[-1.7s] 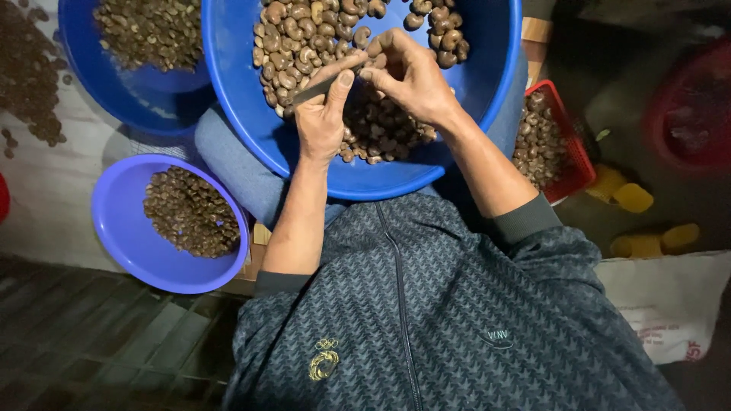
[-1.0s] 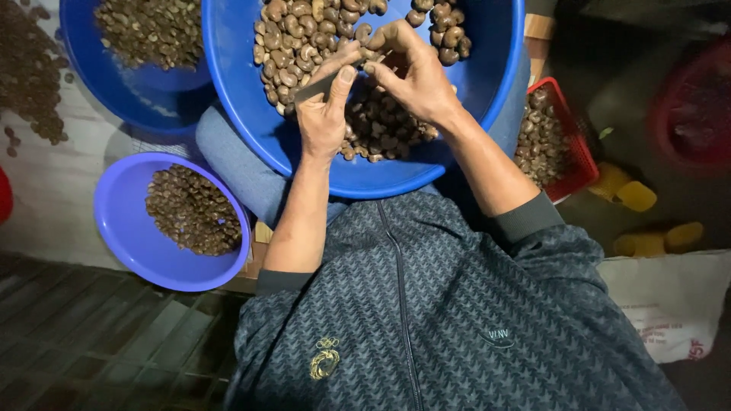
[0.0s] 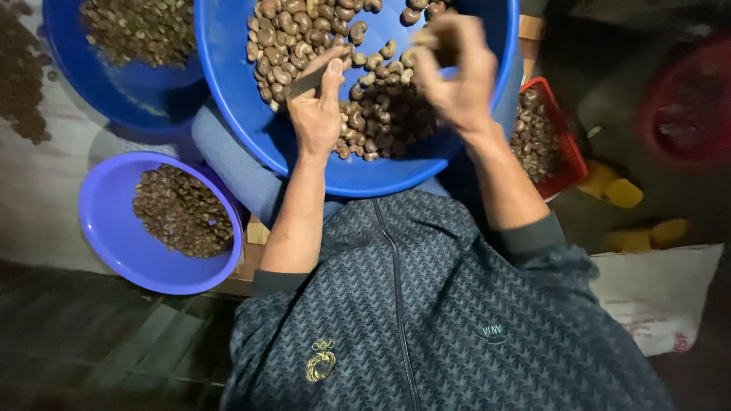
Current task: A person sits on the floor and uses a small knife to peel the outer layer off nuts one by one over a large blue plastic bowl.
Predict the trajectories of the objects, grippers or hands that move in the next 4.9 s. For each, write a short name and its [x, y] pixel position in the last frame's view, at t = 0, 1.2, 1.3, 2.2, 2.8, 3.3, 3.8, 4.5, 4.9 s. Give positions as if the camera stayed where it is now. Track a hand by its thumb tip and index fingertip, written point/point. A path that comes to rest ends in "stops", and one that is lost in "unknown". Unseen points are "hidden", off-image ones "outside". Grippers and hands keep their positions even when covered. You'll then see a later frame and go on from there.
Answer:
left hand: [339, 68]/[340, 52] [342, 70]/[343, 55] [341, 71]/[342, 55] [350, 76]/[357, 64] [354, 81]/[359, 67] [352, 80]/[357, 64] stops
right hand: [419, 52]/[430, 31] [435, 32]/[428, 7] [438, 36]/[428, 14] [363, 82]/[357, 51] [365, 81]/[365, 47] [363, 82]/[367, 47] [356, 84]/[368, 55] [363, 79]/[373, 47] [363, 81]/[368, 45]

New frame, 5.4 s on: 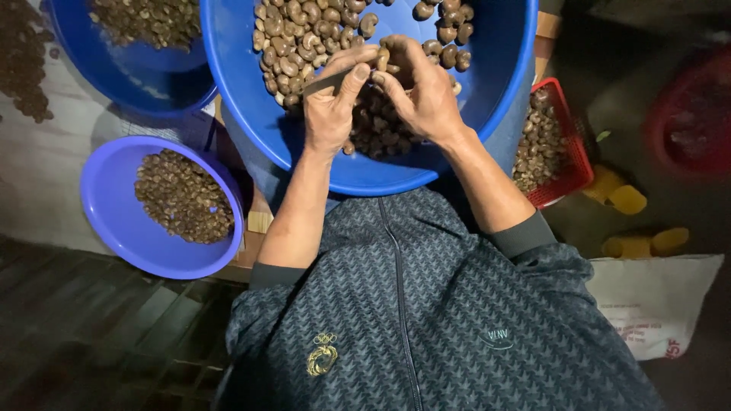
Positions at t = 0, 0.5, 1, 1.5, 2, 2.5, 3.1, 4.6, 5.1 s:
small flat knife: [332, 80] [331, 79] [334, 83] [332, 81] [315, 73] [317, 75] [317, 71] [344, 91] [347, 91]
brown cashew nut: [382, 59] [386, 62] [390, 67] [390, 60] [565, 78] hidden hidden hidden hidden
left hand: [366, 71]/[373, 56] [366, 70]/[372, 54] [371, 74]/[377, 59] [366, 73]/[373, 57] [351, 62]/[353, 45] [351, 66]/[355, 50] [348, 62]/[352, 48] [385, 88]/[391, 74] [386, 87]/[391, 77]
right hand: [378, 78]/[387, 42] [379, 79]/[386, 44] [381, 82]/[388, 54] [382, 78]/[393, 53] [549, 85]/[574, 72] [554, 129]/[576, 113] [447, 28]/[447, 11] [389, 92]/[397, 66] [387, 96]/[398, 67]

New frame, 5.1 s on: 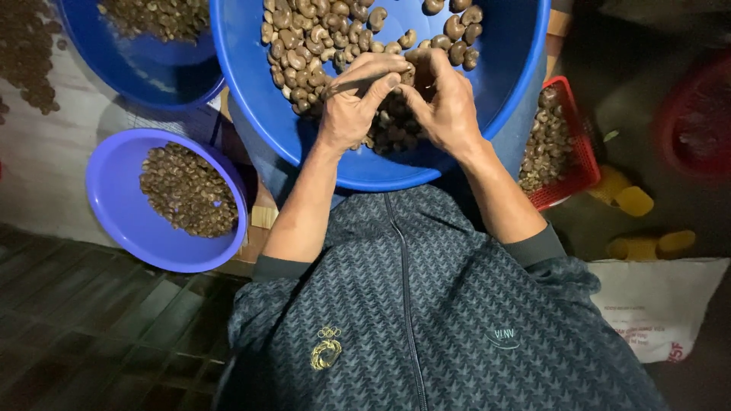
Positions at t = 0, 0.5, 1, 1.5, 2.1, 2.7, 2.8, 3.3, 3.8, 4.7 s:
small flat knife: [358, 83] [351, 80] [347, 78] [347, 77] [343, 73] [343, 74] [343, 73] [341, 70] [345, 71] [354, 71]
brown cashew nut: [405, 74] [405, 71] [402, 61] [403, 59] [398, 61] [398, 64] [400, 64] [578, 95] hidden hidden
left hand: [398, 80]/[403, 70] [391, 76]/[398, 61] [389, 75]/[395, 61] [388, 73]/[394, 60] [380, 67]/[388, 51] [382, 68]/[389, 51] [380, 67]/[387, 50] [375, 64]/[377, 49] [379, 66]/[382, 50] [376, 67]/[380, 54]
right hand: [398, 89]/[411, 60] [394, 87]/[415, 55] [384, 75]/[406, 45] [386, 75]/[402, 42] [389, 78]/[406, 46] [387, 78]/[406, 51] [391, 77]/[409, 51] [558, 90]/[578, 85] [554, 76]/[580, 53] [466, 29]/outside

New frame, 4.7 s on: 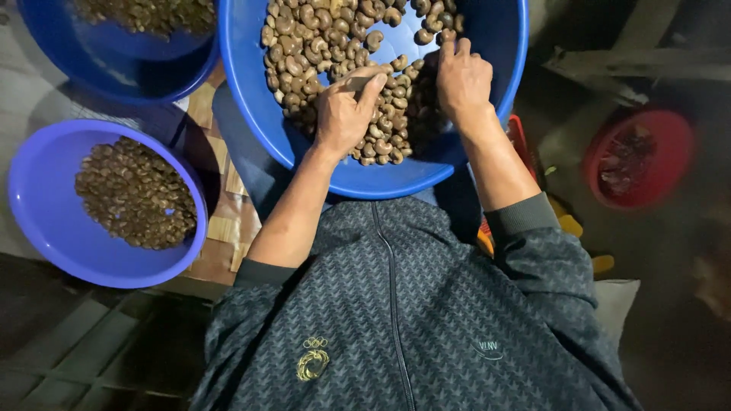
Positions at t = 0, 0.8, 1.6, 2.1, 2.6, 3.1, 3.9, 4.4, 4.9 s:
left hand: [380, 81]/[384, 70] [385, 83]/[393, 73] [386, 85]/[395, 79] [392, 88]/[400, 83] [390, 81]/[397, 71] [391, 86]/[400, 77] stops
right hand: [452, 61]/[452, 27] [403, 89]/[404, 60] [403, 106]/[408, 68] [404, 106]/[408, 71] [407, 99]/[409, 65] [407, 93]/[406, 71] [398, 97]/[405, 70] [395, 102]/[409, 83] [398, 97]/[413, 74]

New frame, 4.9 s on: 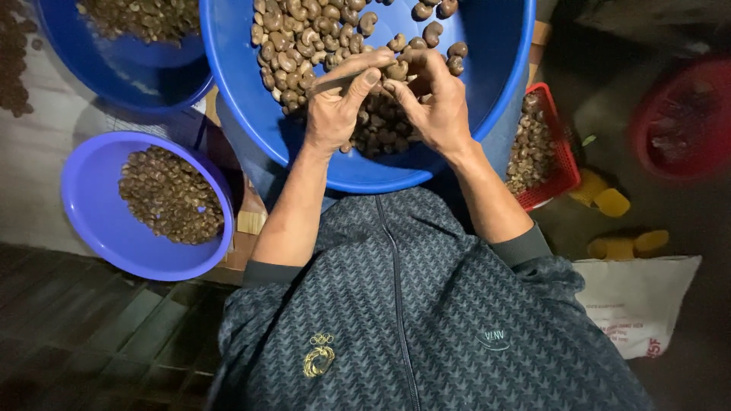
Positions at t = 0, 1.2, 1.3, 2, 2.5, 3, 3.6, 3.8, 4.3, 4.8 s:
small flat knife: [339, 82] [340, 81] [341, 84] [342, 84] [337, 80] [337, 76] [346, 80] [347, 82] [325, 70] [328, 80]
left hand: [379, 77]/[388, 66] [380, 78]/[388, 66] [382, 80]/[390, 70] [383, 79]/[391, 66] [371, 71]/[375, 55] [370, 69]/[375, 55] [368, 72]/[372, 57] [370, 73]/[372, 62] [355, 62]/[370, 51] [364, 74]/[374, 60]
right hand: [390, 85]/[405, 58] [395, 78]/[410, 72] [395, 79]/[409, 71] [394, 81]/[410, 69] [552, 78]/[567, 74] [565, 125]/[576, 118] [436, 31]/[437, 12] [435, 35]/[434, 13] [400, 69]/[398, 37] [401, 69]/[402, 34]

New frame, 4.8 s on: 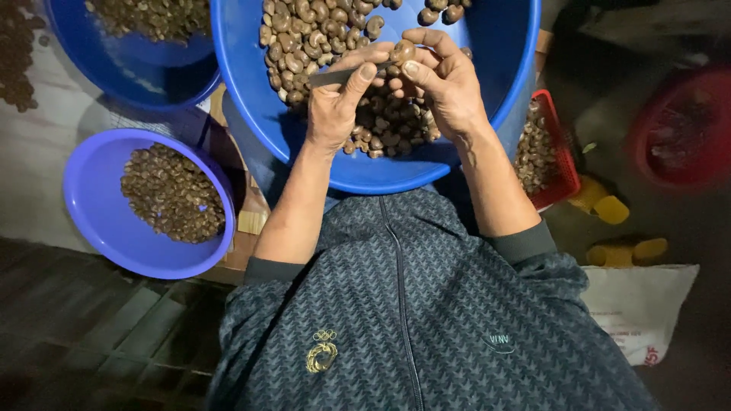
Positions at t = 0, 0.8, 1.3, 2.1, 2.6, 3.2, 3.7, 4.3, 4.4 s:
brown cashew nut: [402, 54] [400, 59] [398, 63] [392, 67] [399, 63] stops
left hand: [372, 71]/[383, 58] [383, 77]/[391, 62] [387, 79]/[397, 67] [375, 68]/[385, 58] [374, 69]/[383, 56] [378, 72]/[385, 60] [377, 71]/[383, 56] [382, 73]/[391, 61] [387, 75]/[395, 65]
right hand: [409, 68]/[409, 34] [395, 76]/[405, 45] [393, 81]/[403, 46] [390, 82]/[396, 53] [393, 77]/[405, 55] [399, 73]/[402, 51] [397, 74]/[403, 43] [397, 80]/[408, 45] [398, 79]/[409, 45]

